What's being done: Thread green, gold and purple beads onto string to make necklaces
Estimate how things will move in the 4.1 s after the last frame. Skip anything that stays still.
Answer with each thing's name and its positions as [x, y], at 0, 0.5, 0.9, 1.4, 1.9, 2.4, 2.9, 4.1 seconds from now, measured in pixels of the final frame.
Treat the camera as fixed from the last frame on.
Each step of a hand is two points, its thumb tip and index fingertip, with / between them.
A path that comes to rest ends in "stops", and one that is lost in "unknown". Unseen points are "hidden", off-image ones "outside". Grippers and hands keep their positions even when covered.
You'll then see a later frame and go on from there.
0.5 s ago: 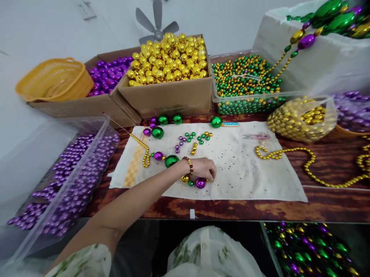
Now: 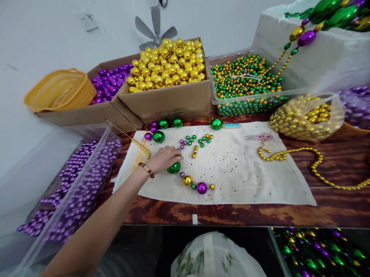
long beading needle: hidden hidden [255, 158] [266, 147] [282, 129] [288, 135] [290, 137] [227, 168]
large green bead: [216, 124] [216, 124] [216, 121] [237, 138] [257, 170] [260, 171] [250, 165] [220, 135]
left hand: [182, 159]/[182, 160] [184, 136]/[185, 139] [217, 119]/[207, 116] [236, 128]/[239, 134] [252, 162]/[248, 155] [257, 176]/[259, 159] [251, 174]/[251, 156] [215, 136]/[214, 126]

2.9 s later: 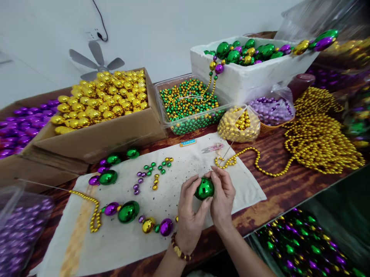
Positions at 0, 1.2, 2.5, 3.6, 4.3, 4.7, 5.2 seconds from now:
long beading needle: [227, 152] [186, 197] [191, 174] [184, 183] [178, 185] [176, 189] [176, 190]
large green bead: [204, 189] [161, 171] [195, 189] [193, 195] [190, 199] [189, 202] [190, 203]
small purple bead: hidden hidden hidden hidden [141, 170] [155, 174] [156, 176]
left hand: [206, 198]/[201, 180] [155, 174]/[155, 161] [194, 195]/[185, 176] [136, 177]/[140, 173] [140, 170]/[143, 168] [153, 174]/[159, 170] [154, 174]/[160, 173]
right hand: [215, 174]/[214, 168] [200, 222]/[194, 215] [203, 205]/[201, 207] [202, 207]/[201, 212] [201, 209]/[200, 217] [202, 214]/[202, 222] [203, 215]/[204, 224]

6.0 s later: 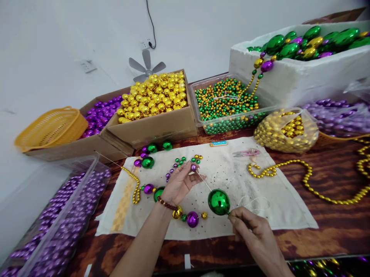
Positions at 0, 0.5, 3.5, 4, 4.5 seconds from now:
long beading needle: [208, 186] [208, 186] hidden hidden [263, 175]
large green bead: [219, 202] [217, 198] [213, 209] stops
small purple bead: [194, 167] [199, 170] [226, 211] stops
left hand: [191, 164]/[194, 167] [197, 167]/[199, 171] [184, 168]/[188, 166] [144, 110]/[139, 107] [149, 102]/[141, 103]

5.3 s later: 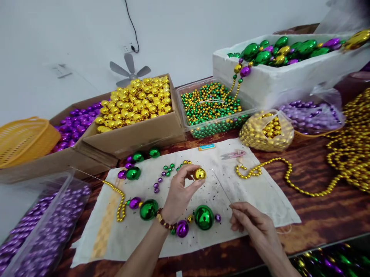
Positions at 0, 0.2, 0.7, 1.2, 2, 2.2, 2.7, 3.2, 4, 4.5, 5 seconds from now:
long beading needle: [223, 189] [220, 191] [216, 195] [215, 195] [217, 199] [217, 196] [208, 171] [223, 179] [222, 179] [212, 189] [213, 189]
medium gold bead: [200, 175] [198, 170] [198, 166] [198, 167] [203, 176] [203, 177] [216, 184] [228, 191] [228, 190] [224, 204] [223, 201]
left hand: [202, 179]/[200, 167] [199, 173]/[198, 164] [196, 166]/[198, 159] [197, 169]/[197, 162] [202, 178]/[201, 167] [203, 180]/[199, 168] [218, 188]/[214, 177] [204, 187]/[203, 178] [187, 174]/[188, 173] [193, 170]/[197, 168] [201, 176]/[202, 169]
right hand: [237, 212]/[231, 209] [237, 217]/[230, 214] [234, 221]/[227, 220] [231, 217]/[224, 219] [230, 217]/[224, 221] [229, 215]/[224, 219] [230, 209]/[222, 201] [234, 204]/[232, 204] [236, 203]/[233, 206] [237, 218]/[232, 222] [234, 214]/[230, 218]

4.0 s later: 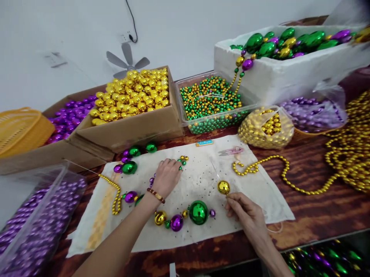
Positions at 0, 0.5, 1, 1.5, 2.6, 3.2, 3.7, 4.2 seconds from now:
long beading needle: [219, 176] [207, 186] [209, 186] [212, 173] [213, 175] [207, 181] stops
medium gold bead: [224, 187] [219, 200] [218, 198] [221, 191] [223, 192] [220, 197] [221, 199] [223, 201]
small green bead: hidden [191, 166] [196, 169] [216, 182] [218, 182] [213, 188] [214, 189] [216, 190]
medium purple bead: [118, 168] [118, 168] [118, 168] [118, 168] [116, 168] [185, 168] [194, 167] [194, 166]
left hand: [183, 169]/[185, 169] [189, 166]/[193, 164] [197, 172]/[199, 165] [155, 175]/[158, 173] [121, 169]/[117, 163] [179, 167]/[184, 160] [189, 167]/[193, 158] [194, 171]/[190, 161]
right hand: [231, 200]/[228, 202] [232, 215]/[226, 218] [229, 210]/[225, 215] [229, 204]/[226, 205] [228, 209]/[226, 205] [230, 210]/[225, 213] [230, 211]/[226, 214] [232, 213]/[229, 218]

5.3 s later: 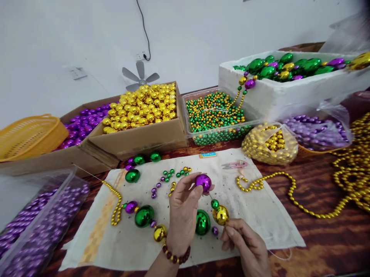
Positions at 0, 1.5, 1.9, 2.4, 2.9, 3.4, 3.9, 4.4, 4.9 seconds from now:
long beading needle: [211, 197] [212, 175] [201, 182] [202, 180] [204, 182] [205, 182] [216, 179] [227, 171] [245, 165]
medium gold bead: [220, 215] [229, 205] [227, 209] [229, 208] [230, 209] [231, 210] [220, 194] [215, 203] [213, 215]
small green bead: [215, 204] [224, 195] [219, 200] [220, 199] [222, 200] [222, 200] [217, 183] [217, 193] hidden
medium purple bead: [203, 183] [217, 184] [209, 190] [211, 189] [212, 190] [213, 190] [215, 172] [222, 183] [222, 195]
small gold bead: hidden [171, 193] [194, 174] [196, 173] [197, 173] [199, 174] [213, 163] hidden hidden
left hand: [200, 187]/[197, 175] [173, 194]/[173, 194] [192, 175]/[198, 172] [193, 172]/[199, 169] [195, 170]/[201, 170] [198, 171]/[203, 171] [212, 161]/[217, 162] [225, 170]/[228, 174] [230, 183]/[235, 186]
right hand: [230, 227]/[224, 237] [236, 214]/[232, 220] [238, 217]/[235, 225] [241, 218]/[238, 226] [242, 219]/[239, 228] [242, 219]/[239, 229] [225, 203]/[225, 210] [231, 169]/[229, 170] [251, 156]/[249, 159]

